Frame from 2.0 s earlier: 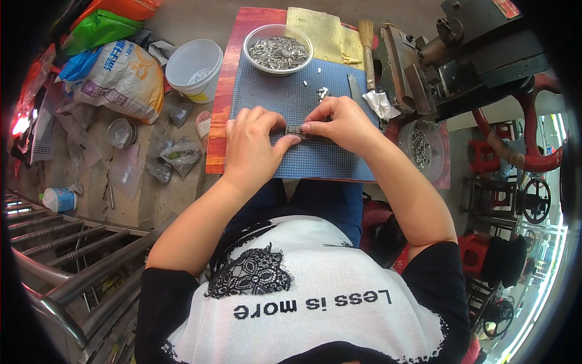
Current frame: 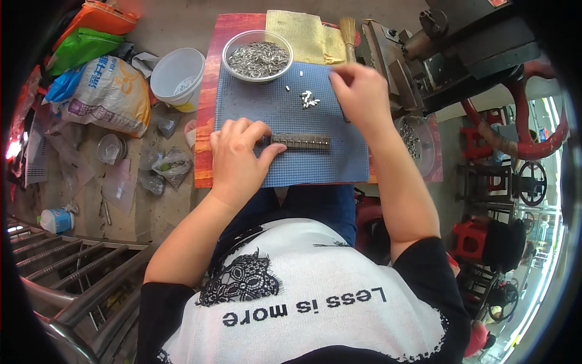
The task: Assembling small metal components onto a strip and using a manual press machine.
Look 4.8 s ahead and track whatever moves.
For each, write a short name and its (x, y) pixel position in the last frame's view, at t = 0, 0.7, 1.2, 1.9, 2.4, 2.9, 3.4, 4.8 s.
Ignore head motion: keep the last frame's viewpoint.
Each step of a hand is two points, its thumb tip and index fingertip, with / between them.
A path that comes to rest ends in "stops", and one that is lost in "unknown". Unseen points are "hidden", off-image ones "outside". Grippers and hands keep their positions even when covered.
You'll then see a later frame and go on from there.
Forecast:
slotted dark metal jig strip: (298, 143) (302, 144) (301, 147) (413, 81) (405, 85) (403, 85) (403, 85) (427, 145)
flat metal cover plate: (346, 111) (301, 137) (301, 140) (414, 79) (406, 83) (404, 83) (404, 83) (439, 140)
left hand: (280, 147)/(266, 140) (272, 135)/(269, 135) (276, 146)/(267, 137) (406, 121)/(391, 44) (406, 116)/(393, 45) (407, 115)/(389, 39) (403, 88)/(380, 20) (419, 162)/(457, 108)
right hand: (324, 75)/(329, 71) (314, 146)/(312, 133) (311, 152)/(309, 135) (412, 90)/(420, 88) (419, 79)/(415, 85) (516, 137)/(528, 164) (545, 125)/(549, 128) (437, 131)/(423, 125)

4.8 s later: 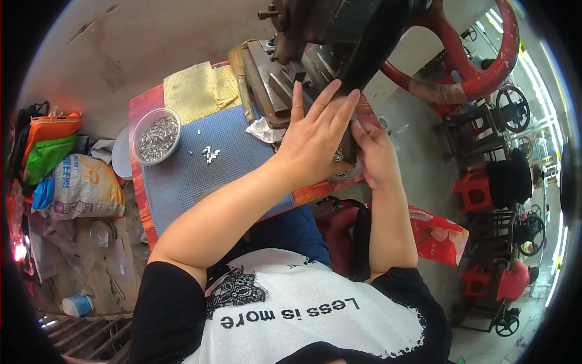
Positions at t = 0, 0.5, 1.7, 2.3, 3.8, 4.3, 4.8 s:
slotted dark metal jig strip: (347, 141) hidden (213, 199) stops
flat metal cover plate: (344, 136) (245, 146) (200, 156) stops
left hand: (345, 163)/(354, 89) (253, 160)/(230, 110) (185, 185)/(182, 179) (213, 205)/(204, 194) (204, 193)/(198, 185) (201, 180)/(198, 177) (198, 202)/(196, 196)
right hand: (353, 121)/(339, 121) (347, 121)/(346, 122) (204, 190)/(205, 186) (207, 120)/(206, 115) (241, 169)/(219, 163) (223, 160)/(227, 154) (231, 164)/(232, 158)

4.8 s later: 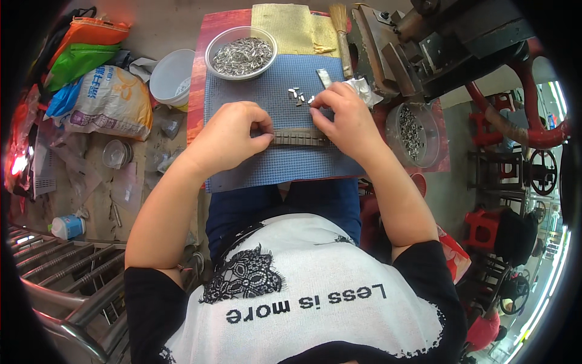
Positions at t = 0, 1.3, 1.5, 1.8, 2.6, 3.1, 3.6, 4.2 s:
left hand: (267, 138)/(265, 131) (273, 108)/(269, 106) (271, 118)/(266, 116) (273, 137)/(270, 130) (287, 95)/(282, 90) (278, 107)/(276, 103) (279, 139)/(277, 132) (288, 100)/(293, 93)
right hand: (315, 111)/(317, 105) (318, 132)/(319, 125) (316, 142)/(315, 135) (317, 116)/(319, 111) (307, 111)/(309, 105) (305, 123)/(304, 114) (304, 140)/(305, 133) (308, 99)/(311, 94)

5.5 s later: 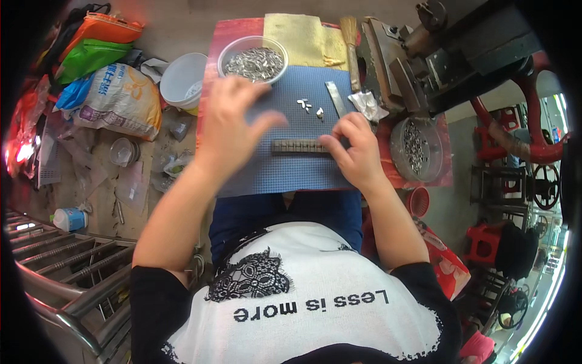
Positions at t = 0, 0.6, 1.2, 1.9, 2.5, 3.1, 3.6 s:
slotted dark metal jig strip: (301, 147) (301, 147) (301, 147) (301, 147) (301, 147) (282, 146) (280, 147)
left hand: (276, 117)/(264, 91) (260, 74)/(261, 63) (258, 67)/(259, 60) (256, 59)/(259, 54) (257, 62)/(245, 55) (276, 151)/(266, 138) (282, 152)/(270, 142)
right hand: (320, 139)/(336, 139) (323, 108)/(331, 112) (252, 57)/(262, 59) (249, 50)/(257, 56) (251, 49)/(258, 54) (281, 134)/(287, 131) (281, 140)/(286, 134)

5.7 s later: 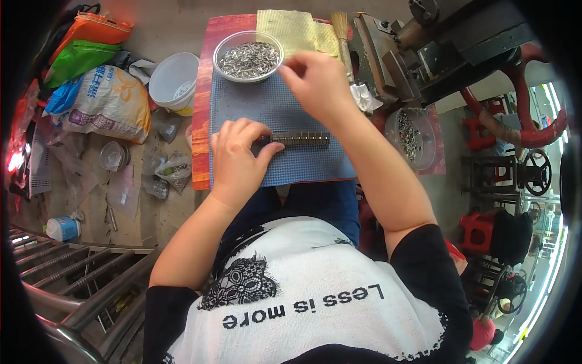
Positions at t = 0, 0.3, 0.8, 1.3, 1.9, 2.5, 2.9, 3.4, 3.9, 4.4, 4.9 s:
slotted dark metal jig strip: (298, 140) (300, 138) (298, 140) (297, 143) (400, 73) stops
flat metal cover plate: hidden (332, 92) (297, 134) (297, 137) (402, 71) stops
left hand: (278, 145)/(267, 137) (278, 146)/(267, 137) (270, 133)/(268, 134) (275, 143)/(268, 135) (372, 108)/(357, 45) (410, 108)/(387, 38) (407, 107)/(384, 33) (406, 100)/(378, 24) (399, 79)/(372, 12) (402, 106)/(374, 30) (401, 109)/(377, 29)
right hand: (280, 69)/(285, 65) (334, 102)/(345, 104) (317, 141)/(313, 128) (312, 148)/(311, 134) (400, 88)/(408, 83) (415, 71)/(413, 75) (421, 69)/(422, 73) (525, 123)/(539, 140) (535, 117)/(542, 123) (521, 122)/(528, 126) (440, 87)/(451, 80)

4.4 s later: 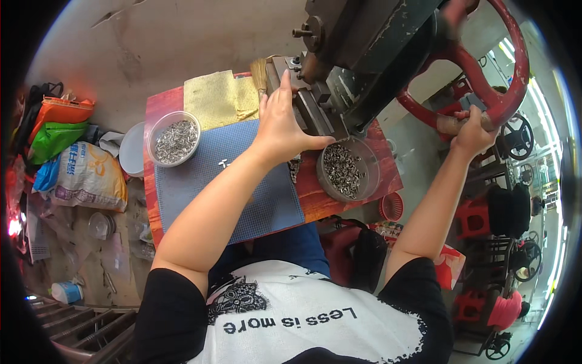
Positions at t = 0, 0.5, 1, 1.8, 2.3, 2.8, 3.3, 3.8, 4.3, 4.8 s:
slotted dark metal jig strip: (314, 113) (314, 113) (342, 132) (369, 157) (224, 206) (232, 208) stops
flat metal cover plate: (315, 110) (315, 110) (341, 127) (263, 154) (256, 151) stops
left hand: (328, 142)/(282, 73) (327, 145)/(281, 73) (341, 160)/(327, 77) (266, 172)/(249, 130) (206, 168)/(206, 163) (237, 167)/(238, 163) (232, 185)/(226, 175) (217, 195)/(215, 184) (223, 159)/(223, 156) (204, 204)/(201, 200)
right hand: (473, 104)/(484, 103) (362, 108)/(373, 95) (349, 127)/(346, 124) (377, 146)/(361, 150) (230, 212)/(230, 198) (254, 172)/(257, 166) (255, 206)/(254, 199) (240, 172)/(232, 167) (233, 158)/(233, 153) (257, 181)/(259, 176)

